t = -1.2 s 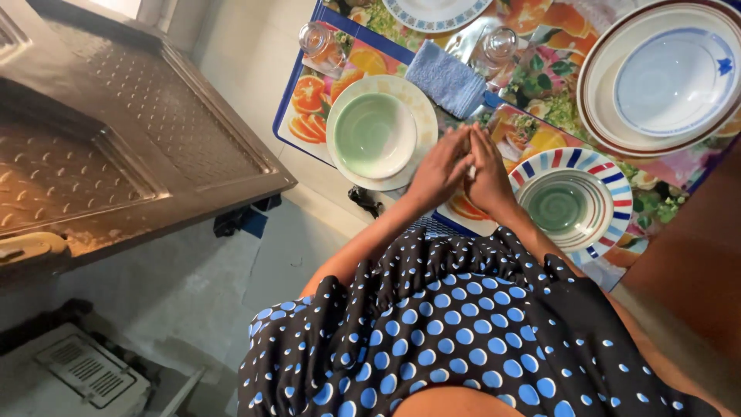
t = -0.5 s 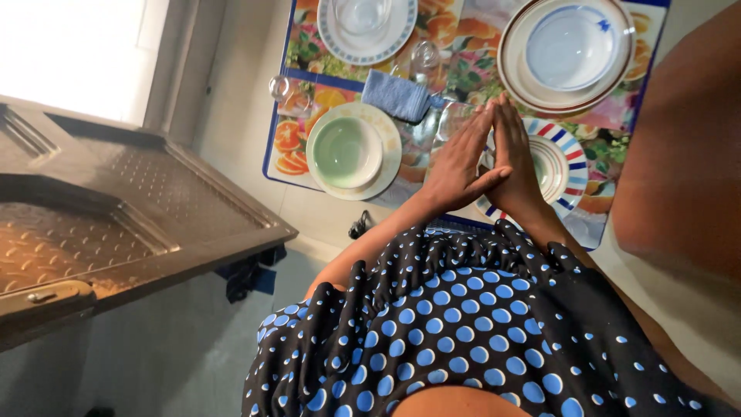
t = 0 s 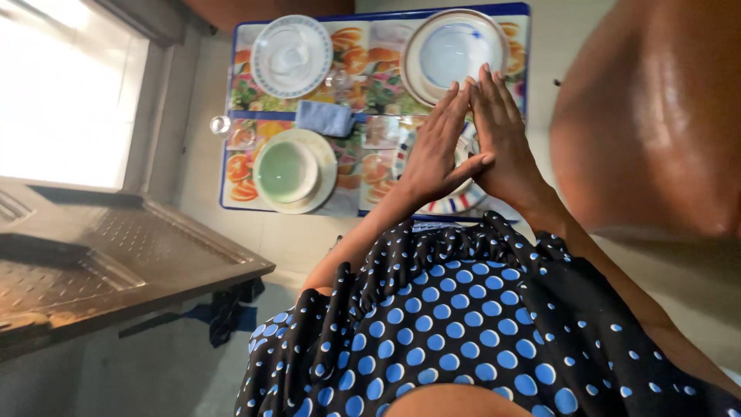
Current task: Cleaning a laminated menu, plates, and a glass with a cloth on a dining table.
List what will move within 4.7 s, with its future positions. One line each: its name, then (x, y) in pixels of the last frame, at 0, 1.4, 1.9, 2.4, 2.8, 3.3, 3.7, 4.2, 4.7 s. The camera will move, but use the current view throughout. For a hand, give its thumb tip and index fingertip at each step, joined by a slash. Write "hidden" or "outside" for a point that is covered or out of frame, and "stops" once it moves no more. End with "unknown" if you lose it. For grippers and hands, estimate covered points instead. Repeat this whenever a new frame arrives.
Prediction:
left hand: (492, 159)/(466, 89) outside outside outside outside outside outside outside outside
right hand: (467, 138)/(474, 80) outside outside outside outside outside outside outside outside

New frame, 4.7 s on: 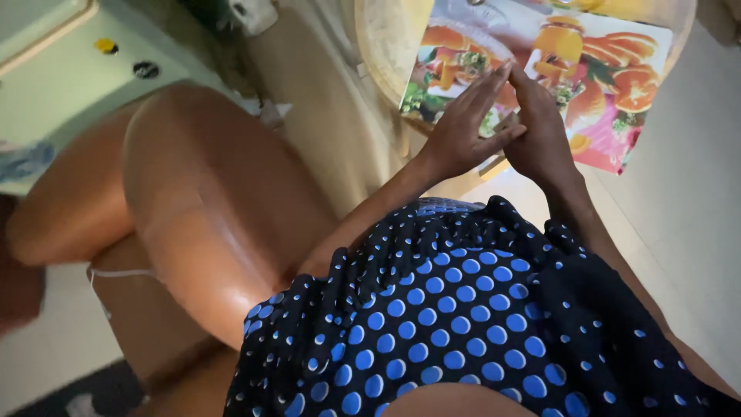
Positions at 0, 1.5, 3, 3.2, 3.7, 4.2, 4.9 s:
clear drinking glass: hidden outside (648, 99) (700, 159) outside (727, 322) outside
small crumpled white cloth: hidden (557, 5) (674, 157) (685, 199) (711, 303) (687, 340) outside
left hand: (523, 137)/(507, 63) outside (634, 131)/(668, 82) (663, 209)/(717, 140) (656, 323)/outside (641, 333)/outside outside
right hand: (509, 118)/(510, 60) (547, 14)/outside (686, 127)/(714, 99) outside outside (661, 360)/outside outside

